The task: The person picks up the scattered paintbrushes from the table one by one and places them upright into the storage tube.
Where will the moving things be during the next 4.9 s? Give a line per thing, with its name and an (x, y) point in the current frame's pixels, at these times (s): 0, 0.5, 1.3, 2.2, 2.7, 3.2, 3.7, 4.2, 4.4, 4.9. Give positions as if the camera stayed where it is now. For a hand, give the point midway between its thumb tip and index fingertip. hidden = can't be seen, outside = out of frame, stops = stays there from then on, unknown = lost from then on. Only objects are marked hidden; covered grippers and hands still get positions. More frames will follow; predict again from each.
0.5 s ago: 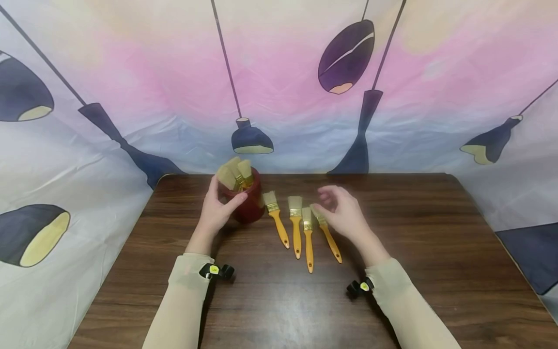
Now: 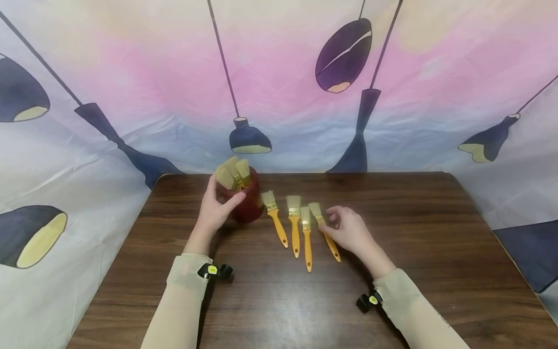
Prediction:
narrow yellow-handled paintbrush: (325, 233) (325, 232) (333, 227) (335, 207) (321, 188) (274, 144) (242, 158) (238, 173) (238, 176) (243, 176)
right hand: (317, 220) (316, 225) (325, 222) (330, 206) (314, 184) (266, 143) (235, 156) (233, 174) (238, 172) (273, 179)

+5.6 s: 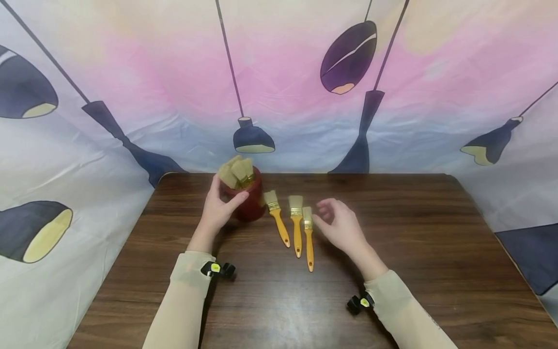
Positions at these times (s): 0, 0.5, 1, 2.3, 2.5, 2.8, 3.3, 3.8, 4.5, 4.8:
narrow yellow-handled paintbrush: (310, 238) (310, 238) (309, 238) (321, 234) (321, 232) (319, 224) (312, 210) (275, 169) (254, 148) (248, 169)
right hand: (308, 212) (303, 227) (303, 231) (313, 231) (314, 229) (312, 222) (303, 209) (267, 166) (245, 148) (242, 168)

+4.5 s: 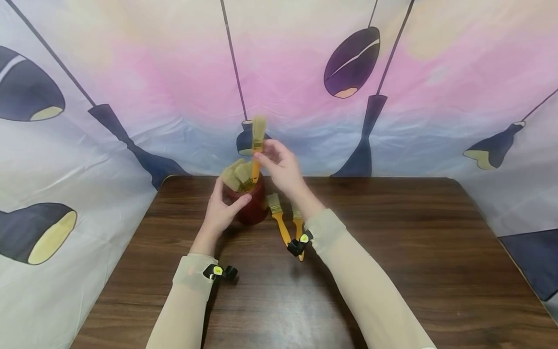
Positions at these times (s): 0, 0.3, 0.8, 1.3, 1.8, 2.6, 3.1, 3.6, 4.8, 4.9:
narrow yellow-handled paintbrush: (257, 151) (251, 172) stops
wide yellow-handled paintbrush: (299, 229) (299, 229) (299, 229) (299, 229) (299, 229) (299, 229) (300, 230) (303, 229) (308, 212) (307, 211)
right hand: (248, 151) (245, 170) (250, 173) (263, 176) (286, 194) (294, 218) (294, 220) (297, 223) (300, 209) (299, 208)

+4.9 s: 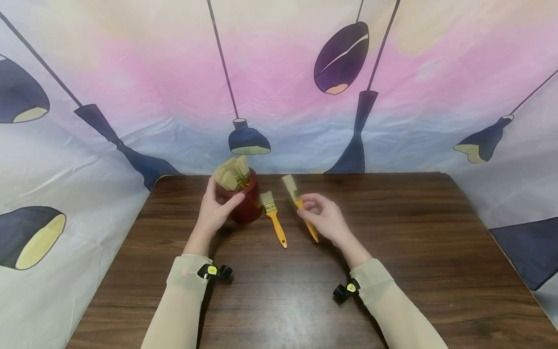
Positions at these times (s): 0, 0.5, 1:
wide yellow-handled paintbrush: (301, 208) (298, 202) (277, 168)
right hand: (292, 206) (287, 199) (267, 164)

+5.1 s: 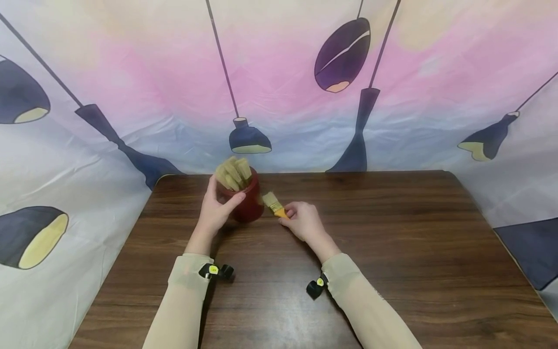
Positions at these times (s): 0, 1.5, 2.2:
wide yellow-handled paintbrush: (282, 214) (287, 184) (254, 146)
right hand: (275, 215) (278, 182) (247, 145)

